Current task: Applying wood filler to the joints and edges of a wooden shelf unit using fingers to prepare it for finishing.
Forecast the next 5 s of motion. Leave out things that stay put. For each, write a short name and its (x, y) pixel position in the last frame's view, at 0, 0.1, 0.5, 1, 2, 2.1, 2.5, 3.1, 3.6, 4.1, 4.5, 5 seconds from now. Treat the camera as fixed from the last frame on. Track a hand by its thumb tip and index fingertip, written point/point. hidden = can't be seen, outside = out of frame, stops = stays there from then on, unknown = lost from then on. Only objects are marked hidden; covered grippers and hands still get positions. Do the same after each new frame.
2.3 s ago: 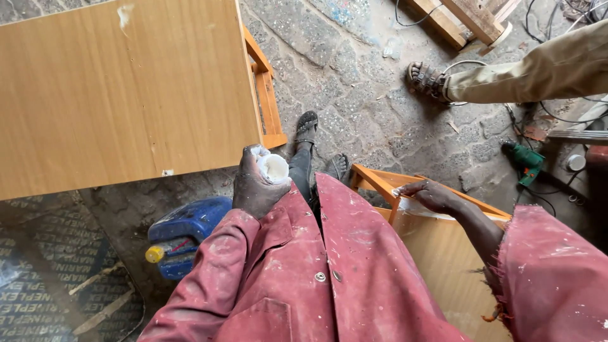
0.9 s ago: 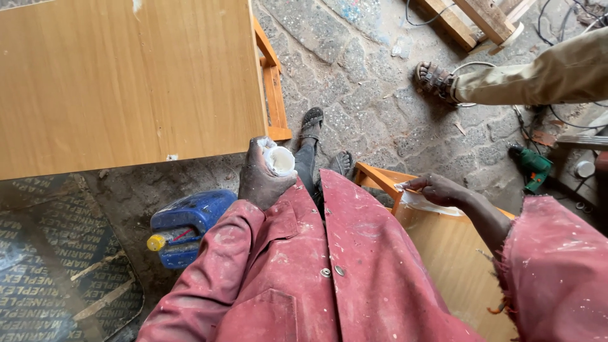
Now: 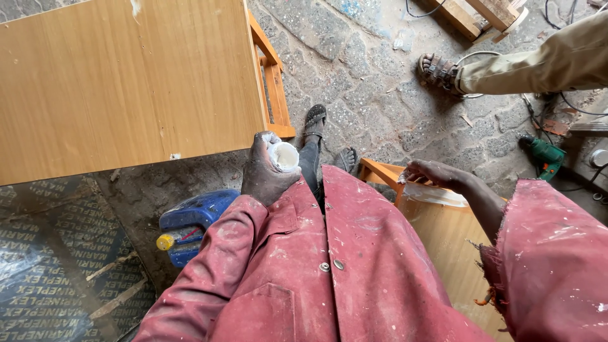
small white jar of wood filler: (283, 157) (284, 156) (285, 158) (288, 158) (291, 159) (290, 159) (294, 158) (293, 159) (296, 159) stops
left hand: (298, 170)/(276, 141) (297, 169)/(275, 140) (299, 169)/(277, 140) (301, 171)/(279, 140) (304, 170)/(283, 140) (302, 171)/(282, 141) (308, 171)/(288, 140) stops
right hand: (408, 164)/(405, 179) (408, 163)/(405, 179) (411, 164)/(402, 177) (403, 160)/(400, 177) (415, 158)/(411, 179) (411, 160)/(409, 181) (408, 157)/(403, 178) (402, 157)/(400, 178) (416, 167)/(410, 183) (404, 159)/(401, 177) (423, 152)/(413, 175) (423, 153)/(415, 172)

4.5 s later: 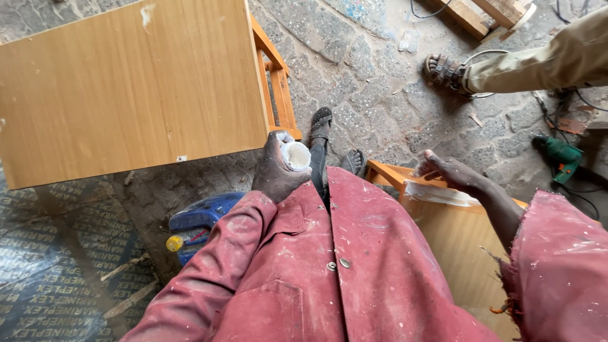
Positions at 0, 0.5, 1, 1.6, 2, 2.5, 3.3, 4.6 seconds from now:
right hand: (421, 150)/(413, 174) (421, 151)/(415, 171) (417, 153)/(412, 174) (411, 158)/(409, 174) (409, 161)/(409, 185) (421, 163)/(421, 182) (395, 162)/(398, 180) (401, 156)/(405, 176)

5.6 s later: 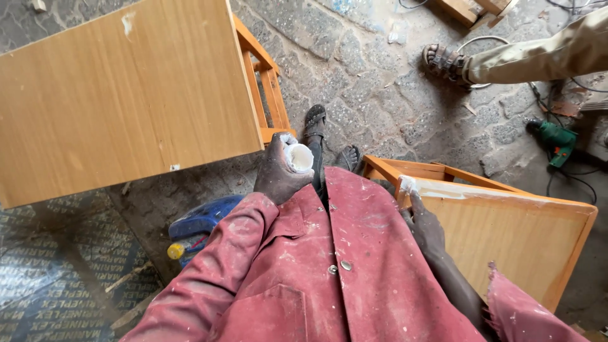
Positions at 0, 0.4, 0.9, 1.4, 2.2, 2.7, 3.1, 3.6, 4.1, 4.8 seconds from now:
small white jar of wood filler: (298, 159) (299, 157) (297, 154) (295, 158) (294, 161) (288, 165) (287, 162) (289, 163) (294, 166) (336, 141)
left hand: (313, 172)/(295, 141) (314, 169)/(296, 139) (309, 167)/(292, 137) (307, 170)/(291, 140) (308, 173)/(291, 142) (299, 174)/(281, 147) (299, 175)/(281, 147) (301, 176)/(283, 146) (304, 177)/(287, 148) (349, 157)/(341, 119)
right hand: (401, 211)/(412, 193) (385, 198)/(391, 182) (391, 217)/(396, 210) (385, 202)/(399, 184) (397, 211)/(408, 188) (420, 209)/(423, 207) (397, 226)/(398, 204) (412, 186)/(400, 177) (418, 182)/(402, 171) (355, 195)/(339, 161)

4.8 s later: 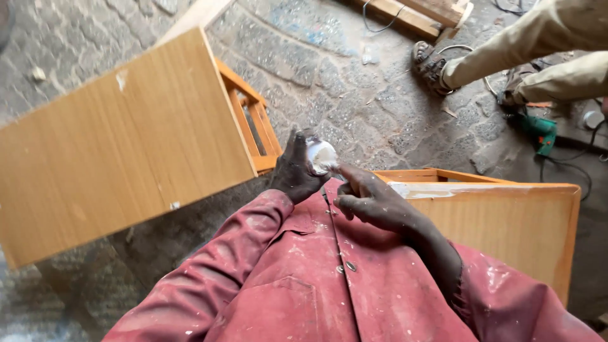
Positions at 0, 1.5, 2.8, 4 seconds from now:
small white jar of wood filler: (320, 158) (467, 46) (463, 57) outside
left hand: (334, 170)/(322, 137) (469, 58)/(496, 36) (454, 49)/(463, 34) outside
right hand: (342, 202)/(323, 174) (550, 195)/(577, 202) (589, 171)/(596, 179) (600, 191)/(603, 179)

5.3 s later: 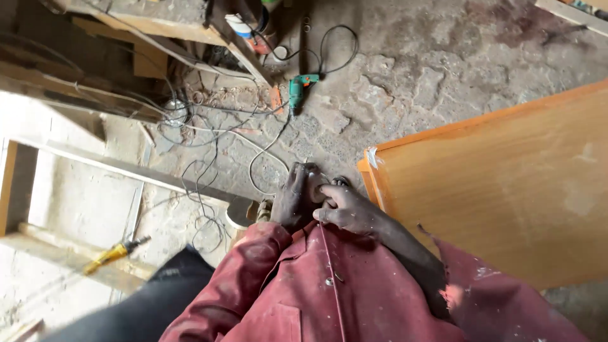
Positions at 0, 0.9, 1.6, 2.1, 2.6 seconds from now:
small white jar of wood filler: (316, 188) (230, 92) (247, 59) (321, 11) outside
left hand: (320, 204)/(315, 171) (236, 102)/(228, 76) (253, 71)/(253, 44) (323, 28)/outside outside
right hand: (315, 217)/(324, 210) (355, 164)/(375, 153) (352, 155)/(374, 147) (363, 149)/(382, 148) (391, 134)/(406, 132)

